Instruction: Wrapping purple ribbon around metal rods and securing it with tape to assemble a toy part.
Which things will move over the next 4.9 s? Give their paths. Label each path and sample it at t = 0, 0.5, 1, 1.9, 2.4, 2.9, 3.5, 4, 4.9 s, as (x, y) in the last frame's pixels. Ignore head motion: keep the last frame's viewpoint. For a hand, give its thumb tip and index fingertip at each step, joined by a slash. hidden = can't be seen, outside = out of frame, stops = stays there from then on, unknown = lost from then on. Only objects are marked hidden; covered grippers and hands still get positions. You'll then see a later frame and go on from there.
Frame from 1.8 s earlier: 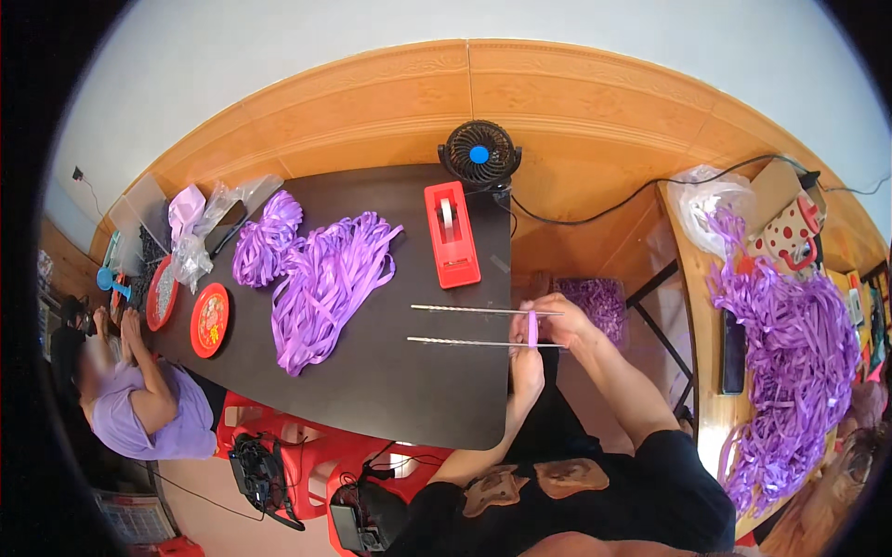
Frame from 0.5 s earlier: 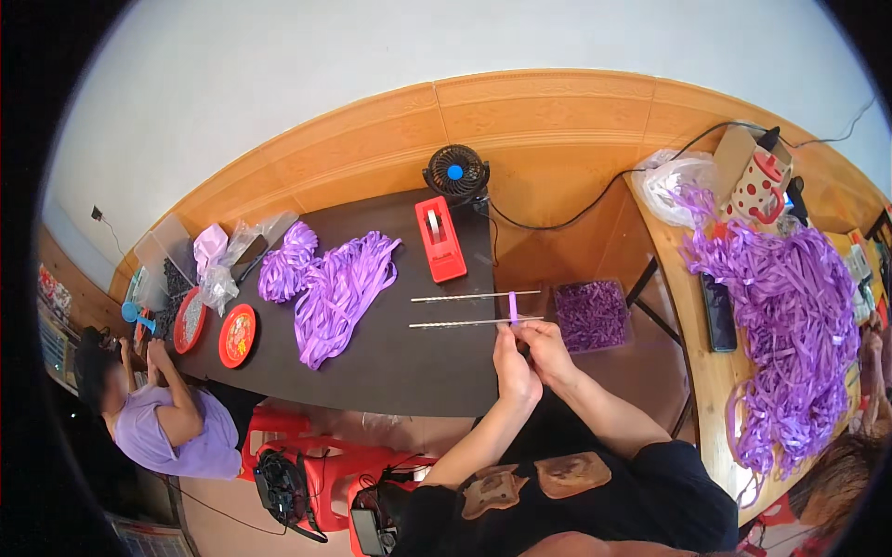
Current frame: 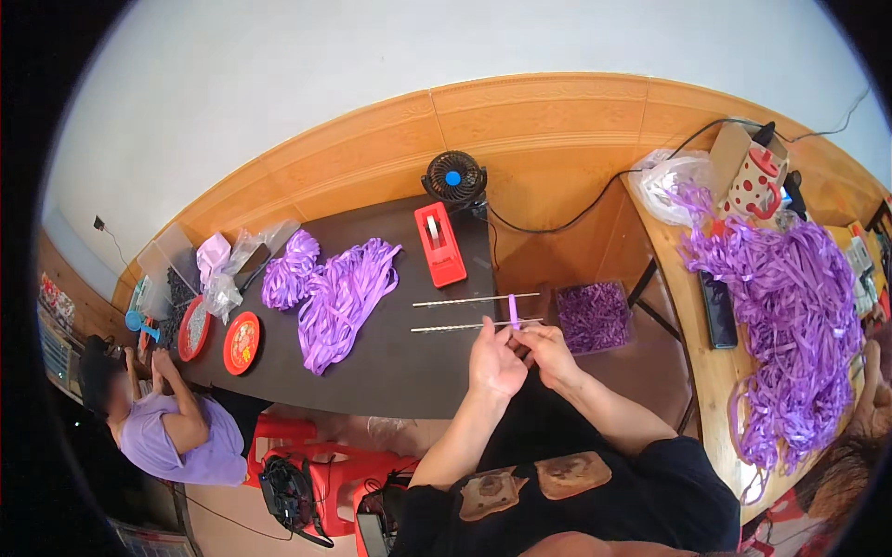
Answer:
right hand: (520, 335)/(513, 344) (506, 279)/(502, 277) (443, 248)/(446, 255) (474, 281)/(477, 281) (522, 311)/(533, 315) (519, 317)/(529, 321) (521, 315)/(531, 318) (524, 315)/(530, 318) (519, 317)/(528, 310)

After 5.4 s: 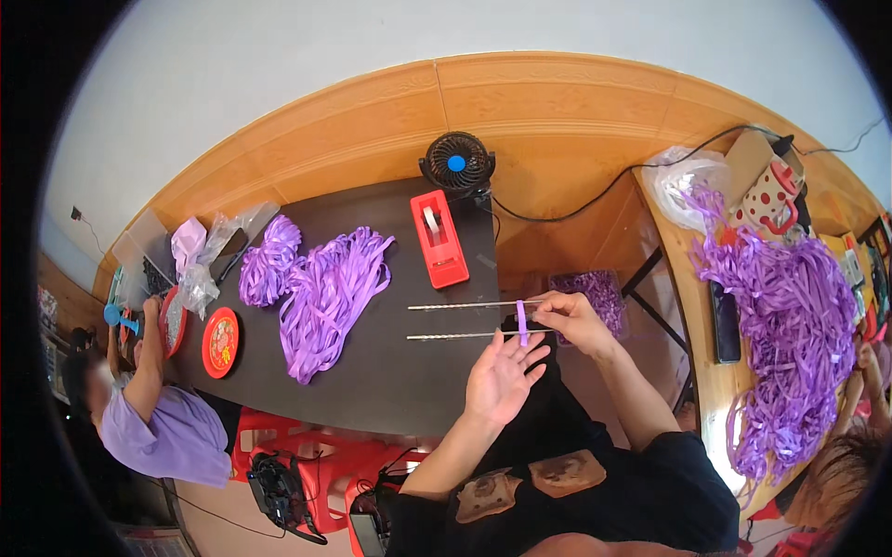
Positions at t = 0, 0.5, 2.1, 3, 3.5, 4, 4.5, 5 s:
right hand: (539, 319)/(537, 321) (521, 325)/(513, 325) (539, 296)/(533, 280) (511, 316)/(509, 314) (510, 317)/(510, 316) (517, 317)/(518, 315) (542, 321)/(525, 311) (513, 320)/(504, 295)

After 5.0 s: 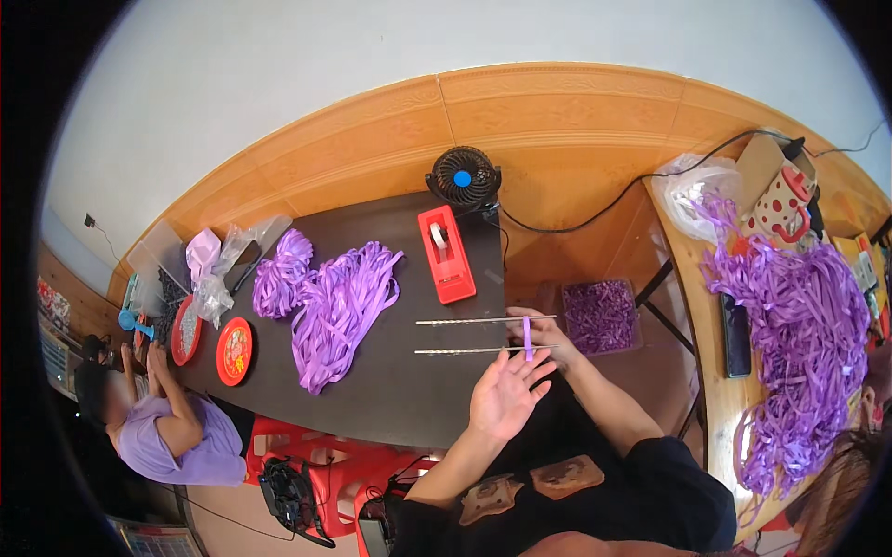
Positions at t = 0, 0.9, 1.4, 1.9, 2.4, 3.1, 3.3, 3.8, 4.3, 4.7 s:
purple ribbon: hidden hidden hidden (358, 268) (564, 419) (594, 373) (615, 374) (594, 363) (559, 379) (573, 367)
left hand: (497, 352)/(538, 348) (486, 389)/(500, 384) (392, 303)/(380, 296) (352, 258)/(358, 264) (545, 442)/(543, 442) (598, 408)/(606, 372) (605, 401)/(615, 400) (584, 386)/(589, 384) (554, 374)/(565, 376) (569, 382)/(576, 377)
right hand: (520, 333)/(511, 308) (617, 291)/(618, 279) (599, 338)/(598, 327) (607, 374)/(606, 363) (543, 411)/(531, 384) (628, 361)/(629, 360) (637, 350)/(639, 347) (612, 351)/(606, 334) (574, 378)/(567, 366) (588, 354)/(579, 341)

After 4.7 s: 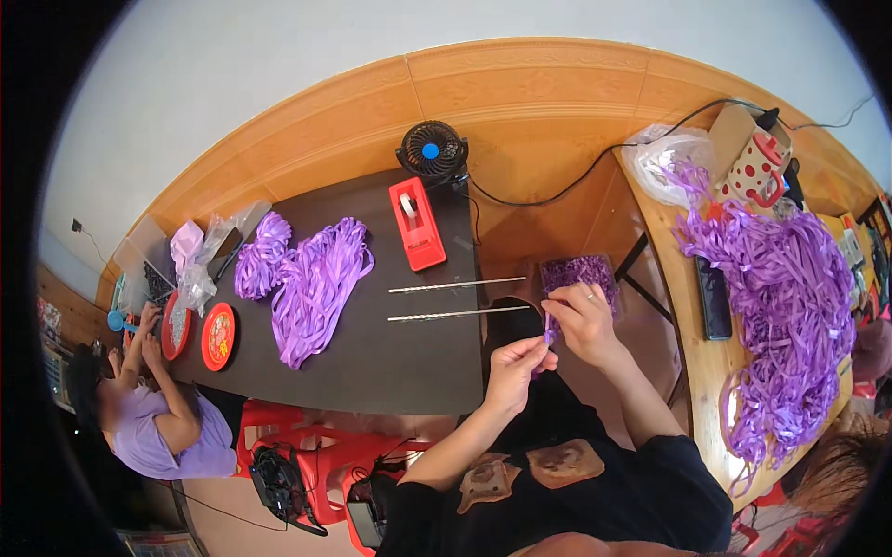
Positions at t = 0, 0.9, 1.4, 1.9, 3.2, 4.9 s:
purple ribbon: (548, 331) (506, 290) (518, 333) (506, 351) (509, 361) (510, 340)
left hand: (544, 347)/(552, 343) (505, 312)/(511, 303) (534, 386)/(541, 380) (509, 438)/(519, 427) (516, 389)/(513, 381) (491, 370)/(511, 369)
right hand: (562, 317)/(552, 304) (508, 278)/(502, 267) (509, 328)/(509, 325) (513, 379)/(512, 384) (514, 453)/(517, 451) (516, 368)/(513, 360)

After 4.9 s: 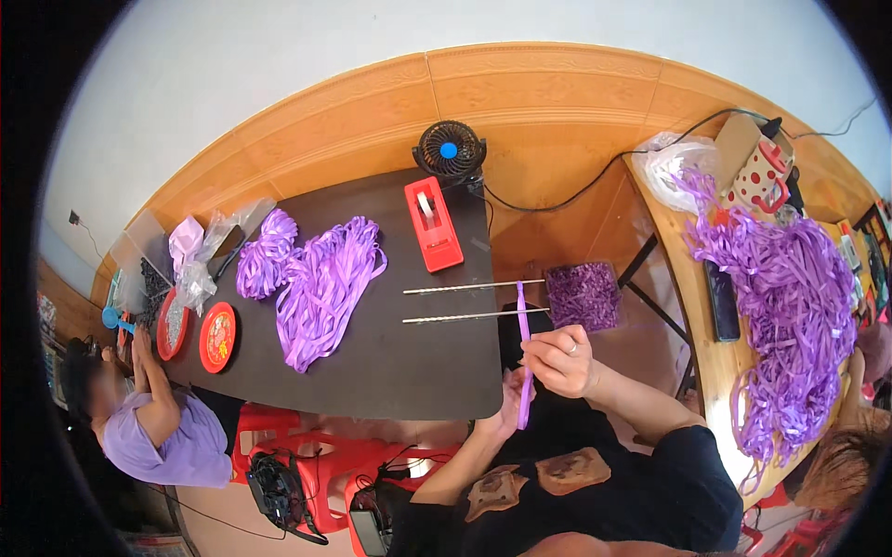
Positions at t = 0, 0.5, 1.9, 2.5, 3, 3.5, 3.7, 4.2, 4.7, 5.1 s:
purple ribbon: (525, 341) (527, 321) (537, 264) (525, 284) (522, 310) (521, 327) (520, 329) (524, 335) stops
left hand: (504, 373)/(524, 371) (513, 332)/(538, 319) (511, 298)/(516, 290) (520, 295)/(517, 280) (525, 314)/(534, 312) (529, 348)/(531, 338) (531, 358)/(535, 354) (527, 367)/(531, 357) (527, 377)/(533, 375) (533, 381)/(530, 378)
right hand: (533, 369)/(532, 361) (538, 384)/(535, 371) (527, 236)/(524, 237) (523, 290)/(519, 286) (549, 348)/(549, 344) (532, 380)/(534, 381) (527, 382)/(530, 384) (530, 389)/(533, 388) (532, 390)/(536, 395) (535, 386)/(542, 381)

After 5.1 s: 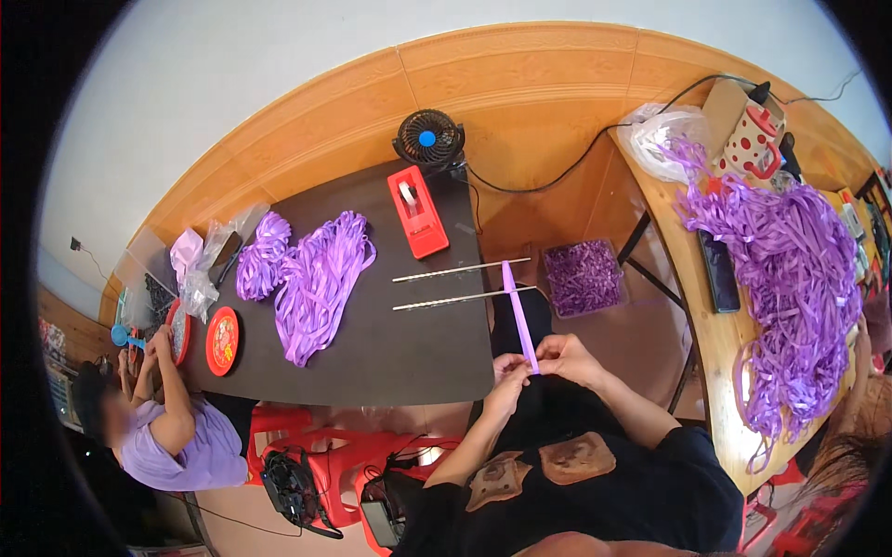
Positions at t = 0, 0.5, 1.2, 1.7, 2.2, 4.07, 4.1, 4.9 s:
purple ribbon: (520, 317) (518, 323) (515, 316) (513, 313) (512, 267) (507, 280) (507, 280) (509, 288)
left hand: (530, 363)/(527, 361) (531, 372)/(531, 372) (524, 379)/(528, 383) (520, 359)/(528, 354) (514, 287)/(508, 276) (484, 294)/(512, 293) (482, 293)/(513, 292) (471, 290)/(521, 290)
right hand: (532, 368)/(539, 362) (547, 359)/(534, 350) (535, 371)/(526, 361) (529, 361)/(516, 352) (500, 240)/(507, 246) (506, 302)/(500, 311) (506, 303)/(500, 311) (445, 222)/(448, 220)

